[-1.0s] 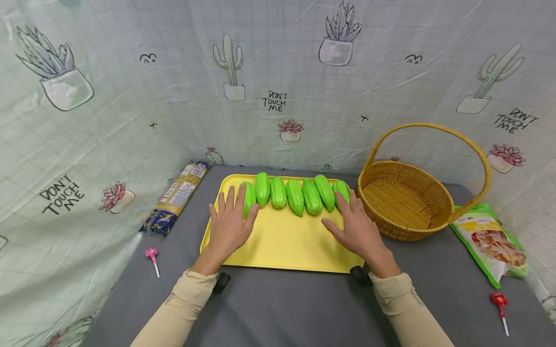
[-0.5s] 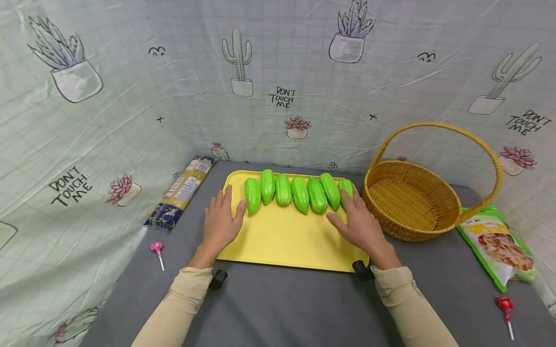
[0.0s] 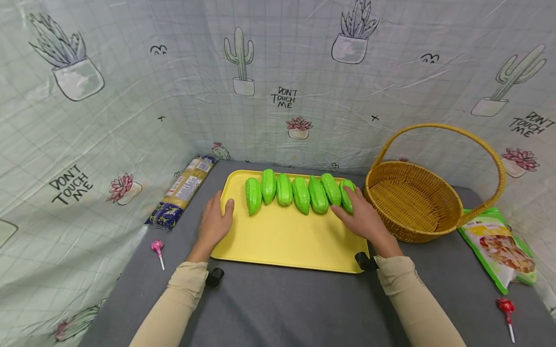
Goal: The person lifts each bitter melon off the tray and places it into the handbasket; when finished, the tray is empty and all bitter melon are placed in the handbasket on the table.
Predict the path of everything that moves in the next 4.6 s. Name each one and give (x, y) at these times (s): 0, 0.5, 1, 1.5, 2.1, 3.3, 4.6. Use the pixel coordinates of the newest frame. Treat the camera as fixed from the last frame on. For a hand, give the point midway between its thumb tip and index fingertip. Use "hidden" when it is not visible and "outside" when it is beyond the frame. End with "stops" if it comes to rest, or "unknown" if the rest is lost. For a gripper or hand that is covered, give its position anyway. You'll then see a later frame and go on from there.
green bitter melon: (347, 194) (347, 191) (348, 190) (349, 191) (349, 192) (353, 186) (393, 182)
right hand: (337, 196) (343, 193) (345, 195) (343, 197) (344, 197) (348, 193) (390, 186)

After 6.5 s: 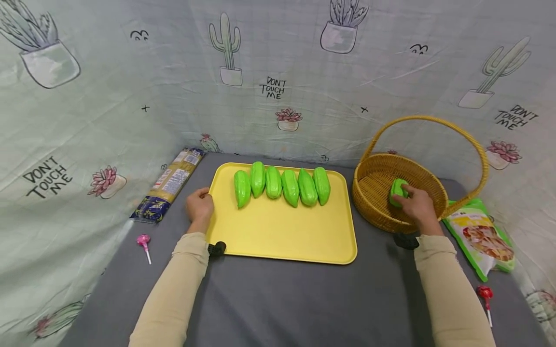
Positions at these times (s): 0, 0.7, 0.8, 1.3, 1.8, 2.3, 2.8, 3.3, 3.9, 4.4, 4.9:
right hand: (397, 188) (400, 190) (400, 191) (403, 189) (401, 178) (380, 171) (360, 170) (337, 176) (329, 186) (324, 186) (324, 184)

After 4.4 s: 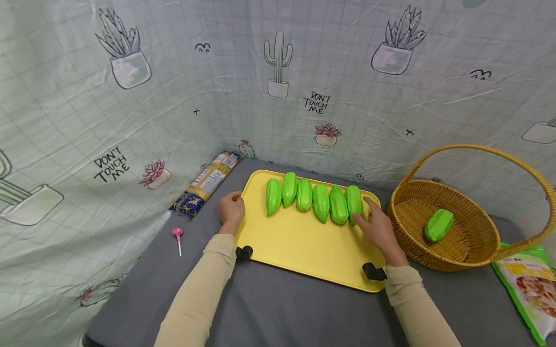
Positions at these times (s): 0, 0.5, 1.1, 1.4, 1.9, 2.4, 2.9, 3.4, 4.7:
green bitter melon: (354, 203) (354, 204) (354, 204) (354, 204) (355, 204) (358, 199) (360, 194) (366, 192) (399, 195)
right hand: (358, 204) (358, 202) (357, 202) (356, 202) (357, 202) (361, 199) (363, 194) (369, 194) (403, 198)

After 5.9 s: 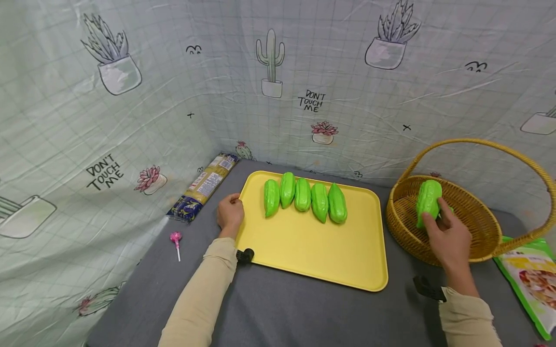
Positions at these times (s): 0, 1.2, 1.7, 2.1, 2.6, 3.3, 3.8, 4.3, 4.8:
green bitter melon: (428, 201) (457, 212) (466, 217) (465, 217) (464, 220) (462, 220) (461, 229) stops
right hand: (433, 204) (462, 214) (471, 217) (468, 217) (464, 217) (461, 217) (464, 215) (465, 214) (459, 204)

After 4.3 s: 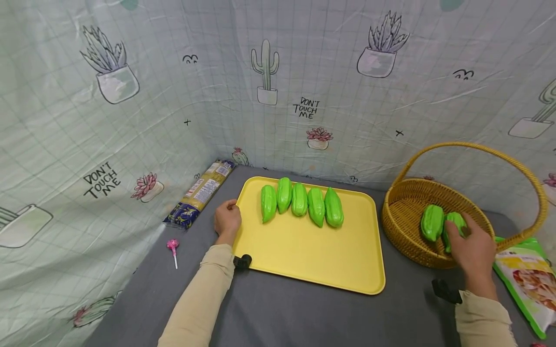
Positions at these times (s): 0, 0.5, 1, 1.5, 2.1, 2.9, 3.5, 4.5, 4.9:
right hand: (458, 216) (451, 206) (440, 204) (428, 202) (414, 201) (390, 199) (376, 199) (345, 205) (339, 205)

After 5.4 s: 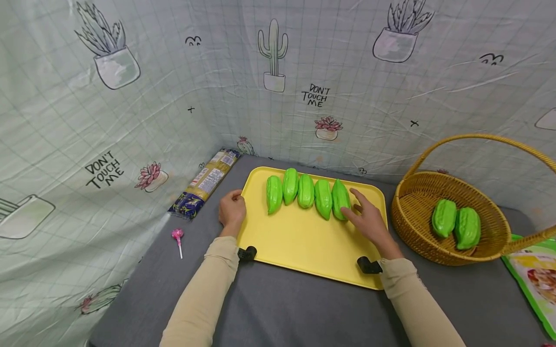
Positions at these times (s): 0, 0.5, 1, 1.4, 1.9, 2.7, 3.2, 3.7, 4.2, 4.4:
green bitter melon: (341, 200) (341, 200) (340, 200) (340, 200) (342, 199) (345, 196) (352, 191) (356, 188) (362, 185) (363, 185)
right hand: (345, 198) (341, 199) (338, 200) (337, 203) (338, 203) (342, 200) (350, 196) (354, 193) (360, 191) (361, 191)

